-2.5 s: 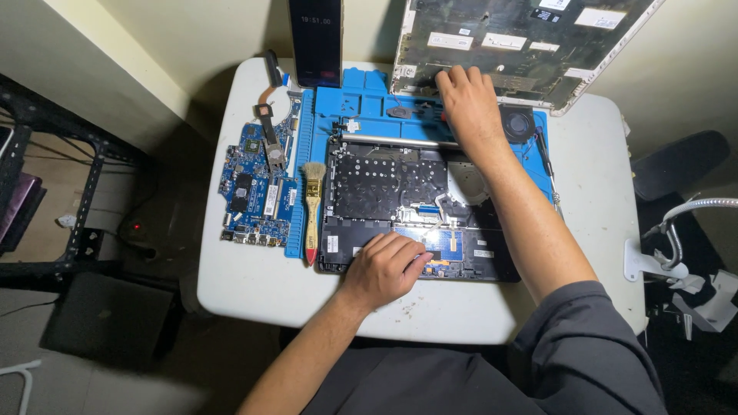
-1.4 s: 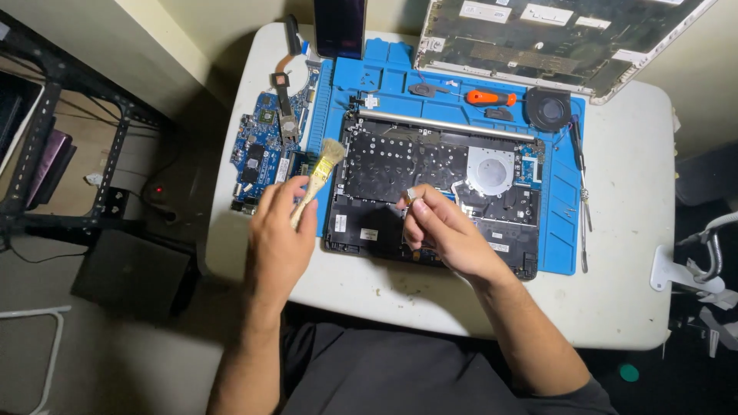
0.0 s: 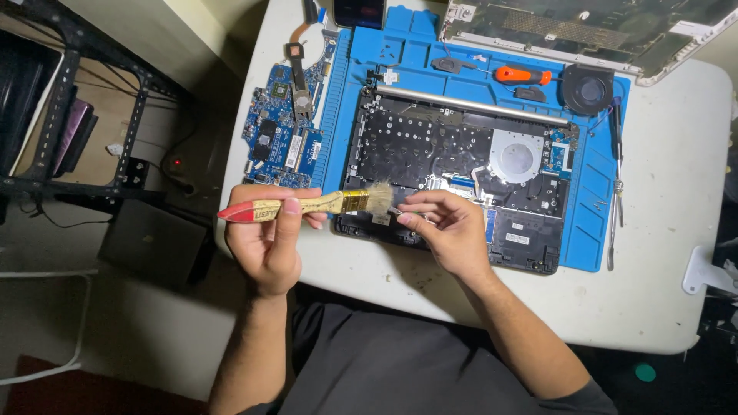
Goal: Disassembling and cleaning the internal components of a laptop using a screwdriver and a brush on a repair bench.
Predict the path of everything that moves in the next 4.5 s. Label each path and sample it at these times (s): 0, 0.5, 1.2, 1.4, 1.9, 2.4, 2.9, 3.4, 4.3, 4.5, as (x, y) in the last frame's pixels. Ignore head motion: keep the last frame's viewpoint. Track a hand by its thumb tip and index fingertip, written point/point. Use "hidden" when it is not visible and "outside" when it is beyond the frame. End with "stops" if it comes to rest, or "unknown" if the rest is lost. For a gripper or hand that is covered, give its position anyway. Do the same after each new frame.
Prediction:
wooden paintbrush with red tip: (309, 205) (303, 195) (310, 207) (323, 207) (331, 206) (315, 188) (330, 191) (317, 154) (331, 96) (326, 85)
small power jack cable with green tag: (400, 210) (403, 220) (424, 202) (426, 205) (421, 198) (442, 195) (451, 186) (442, 177) (434, 186) (434, 185)
left hand: (289, 201)/(292, 197) (299, 196)/(297, 189) (285, 202)/(287, 197) (302, 201)/(305, 198) (319, 205)/(316, 198) (317, 193)/(310, 198) (331, 217)/(338, 209) (319, 166)/(306, 163) (331, 99)/(338, 98) (331, 91)/(333, 84)
right hand: (401, 215)/(407, 193) (407, 227)/(435, 252) (415, 210)/(423, 189) (414, 218)/(430, 190) (413, 209)/(427, 183) (431, 203)/(447, 175) (447, 185)/(453, 174) (440, 176)/(437, 167) (435, 185)/(432, 180) (438, 184)/(431, 180)

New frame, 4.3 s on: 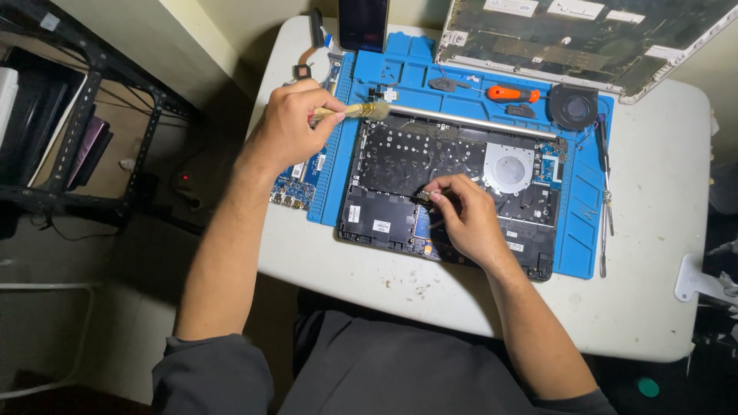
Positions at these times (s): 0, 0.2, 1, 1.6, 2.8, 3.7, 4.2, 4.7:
wooden paintbrush with red tip: (334, 112) (330, 102) (361, 119) (347, 118) (319, 117) (332, 184) (333, 185) (331, 107)
small power jack cable with green tag: (430, 195) (431, 194) (429, 195) (429, 196) (428, 194) (427, 198) (420, 201) (416, 203)
left hand: (334, 114)/(341, 113) (335, 107)/(336, 101) (353, 126)/(356, 129) (357, 112)/(362, 118) (328, 113)/(328, 113) (336, 195)/(330, 193) (334, 197)/(327, 185) (321, 92)/(322, 89)
right hand: (431, 194)/(428, 189) (434, 194)/(428, 190) (431, 195)/(428, 190) (431, 196)/(426, 192) (434, 193)/(429, 191) (430, 198)/(424, 191) (422, 203)/(420, 196) (420, 203)/(418, 200)

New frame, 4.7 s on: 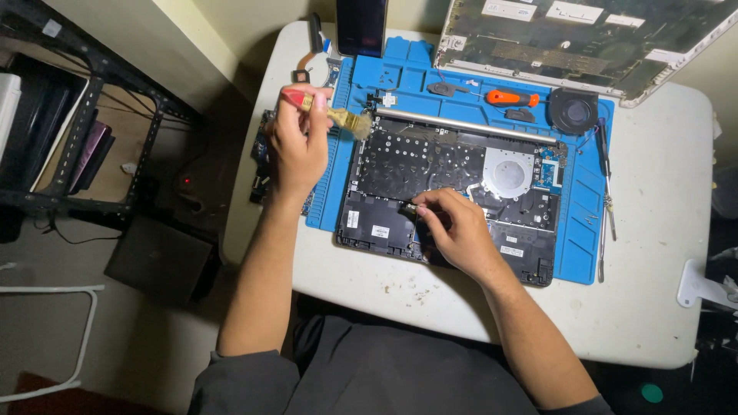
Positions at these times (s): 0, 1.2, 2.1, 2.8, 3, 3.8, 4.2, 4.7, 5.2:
wooden paintbrush with red tip: (329, 113) (350, 63) (344, 83) (333, 210) stops
small power jack cable with green tag: (415, 207) (417, 203) (417, 202) (418, 198) (424, 193) (387, 121) (372, 119) (377, 121) (377, 123)
left hand: (319, 98)/(320, 95) (365, 78)/(352, 81) (359, 86)/(348, 97) (323, 213)/(345, 204) (322, 215)/(344, 202) (321, 215)/(336, 213) (322, 216)/(336, 215) (326, 213)/(340, 209) (367, 123)/(369, 117)
right hand: (419, 208)/(417, 205) (422, 205)/(421, 201) (423, 203)/(421, 197) (421, 199)/(421, 189) (424, 195)/(426, 183) (389, 116)/(399, 108) (378, 129)/(382, 120) (372, 153)/(386, 125) (391, 137)/(394, 134)

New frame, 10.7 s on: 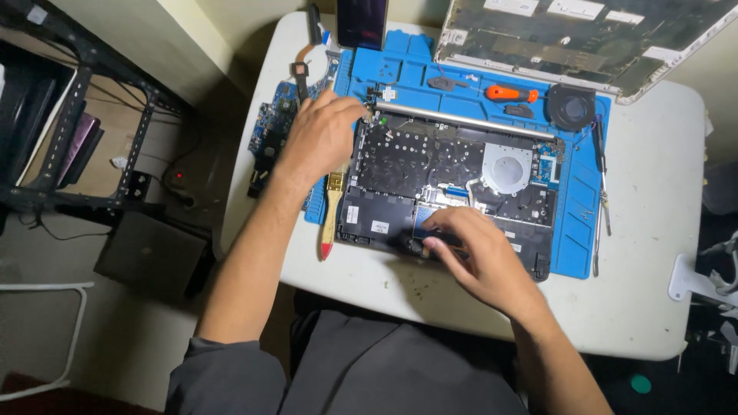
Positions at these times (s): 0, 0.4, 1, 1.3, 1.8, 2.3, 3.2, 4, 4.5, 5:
left hand: (346, 118)/(367, 115) (348, 117)/(366, 109) (351, 202)/(344, 192) (350, 200)/(348, 191) (404, 214)/(397, 198) (401, 212)/(397, 196) (404, 214)/(400, 197) (351, 119)/(373, 119) (337, 126)/(371, 122) (364, 106)/(377, 81)
right hand: (430, 240)/(426, 228) (471, 237)/(475, 258) (551, 217)/(534, 206) (475, 168)/(466, 149) (388, 90)/(379, 88) (391, 118)/(389, 114) (398, 123)/(393, 129) (393, 109)/(395, 112) (400, 120)/(399, 126) (398, 124)/(397, 127)

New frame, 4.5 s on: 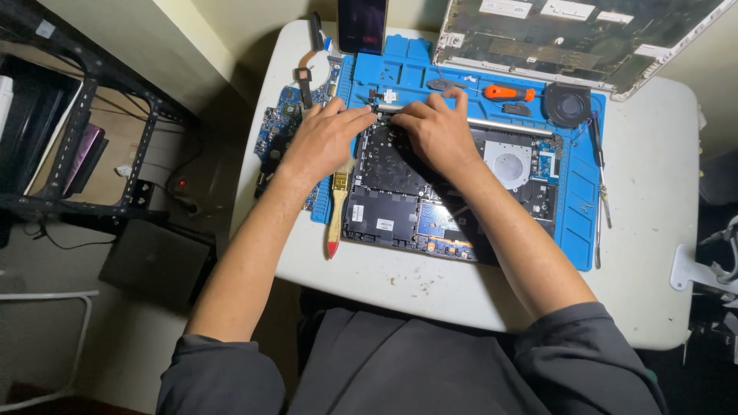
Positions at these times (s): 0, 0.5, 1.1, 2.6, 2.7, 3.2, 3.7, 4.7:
left hand: (342, 125)/(375, 120) (367, 105)/(380, 81) (368, 123)/(382, 91) (368, 118)/(374, 111) (370, 116)/(373, 112) (369, 124)/(375, 110) (370, 125)/(372, 80) (369, 121)/(376, 104)
right hand: (402, 118)/(402, 124) (400, 122)/(400, 126) (411, 113)/(403, 125) (390, 119)/(393, 121) (392, 120)/(391, 120) (399, 118)/(381, 115) stops

